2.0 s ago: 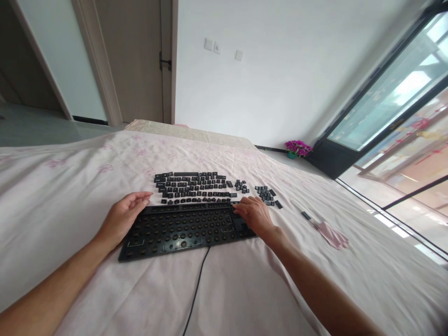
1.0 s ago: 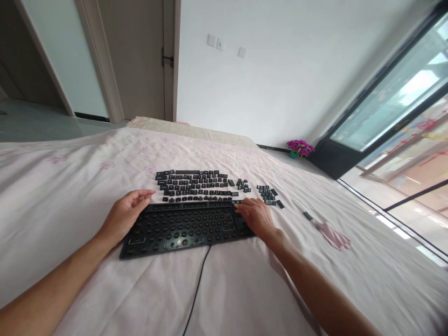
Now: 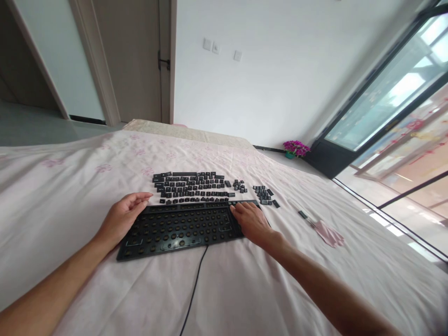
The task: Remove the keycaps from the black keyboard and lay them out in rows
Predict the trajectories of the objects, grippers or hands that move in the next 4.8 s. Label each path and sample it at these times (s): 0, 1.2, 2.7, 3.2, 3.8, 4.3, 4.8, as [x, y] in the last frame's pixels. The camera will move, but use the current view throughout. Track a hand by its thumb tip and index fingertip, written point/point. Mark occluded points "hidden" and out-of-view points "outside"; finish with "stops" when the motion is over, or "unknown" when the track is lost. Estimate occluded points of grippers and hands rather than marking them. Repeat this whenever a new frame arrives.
black keycap: [242, 190] [242, 190] [243, 196] [237, 204] [237, 206] stops
right hand: [240, 218]/[230, 209] [243, 192]/[243, 192] [243, 200]/[241, 195] [241, 209]/[237, 206] [242, 210]/[237, 212] [242, 211]/[238, 213] [240, 211]/[235, 210]

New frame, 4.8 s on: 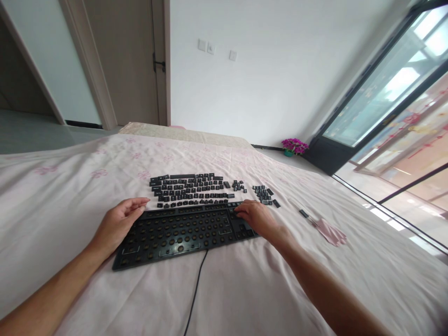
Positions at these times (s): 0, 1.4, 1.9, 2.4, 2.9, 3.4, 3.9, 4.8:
right hand: [239, 212]/[234, 212] [239, 209]/[236, 207] [238, 212]/[237, 212] [243, 217]/[233, 209] [249, 218]/[234, 209] [252, 192]/[249, 189] [248, 192]/[245, 189] [246, 194]/[244, 192]

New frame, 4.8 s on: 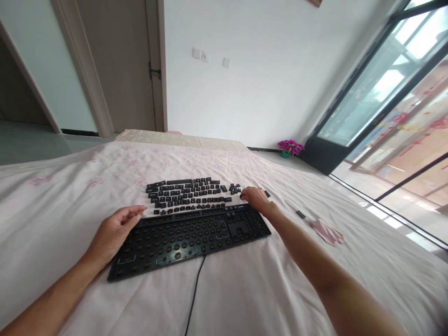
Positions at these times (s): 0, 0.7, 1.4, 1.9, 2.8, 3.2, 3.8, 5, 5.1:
black keycap: [242, 197] [237, 209] stops
black keycap: [232, 185] [232, 185] [232, 185] [232, 185] [232, 185] [232, 185] [231, 185] [235, 192] [237, 195]
right hand: [243, 197]/[241, 196] [240, 213]/[238, 212] [242, 216]/[241, 219] [246, 223]/[236, 215] [240, 194]/[237, 192] [233, 193]/[233, 194] [234, 192]/[233, 193] [236, 194]/[236, 194] [238, 195]/[237, 194]

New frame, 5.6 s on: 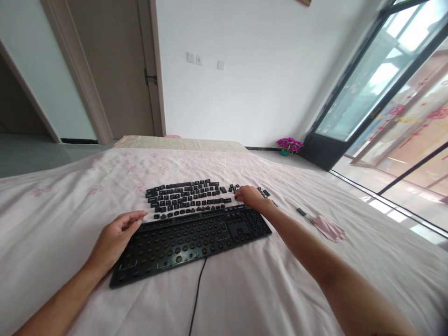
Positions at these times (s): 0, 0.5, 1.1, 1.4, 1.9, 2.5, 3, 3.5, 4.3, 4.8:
black keycap: [237, 198] [231, 213] [230, 216] stops
right hand: [239, 199]/[236, 198] [233, 215]/[230, 212] [234, 219]/[228, 218] [236, 223]/[230, 223] [232, 222]/[231, 222] [232, 222]/[230, 223] [232, 223]/[229, 224] [232, 222]/[227, 220] stops

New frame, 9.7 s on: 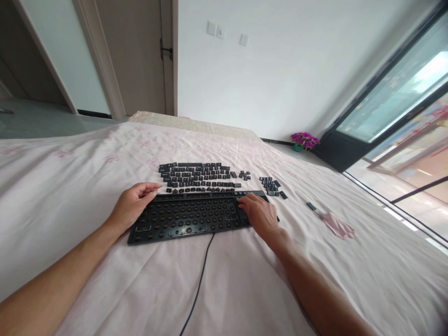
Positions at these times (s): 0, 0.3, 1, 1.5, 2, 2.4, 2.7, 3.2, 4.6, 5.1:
right hand: [241, 203]/[238, 202] [241, 204]/[239, 203] [243, 206]/[241, 210] [246, 211]/[238, 202] [241, 205]/[237, 203] [244, 206]/[237, 204] [244, 206]/[236, 205] [243, 205]/[237, 204] [263, 186]/[257, 183] [249, 178]/[247, 178]

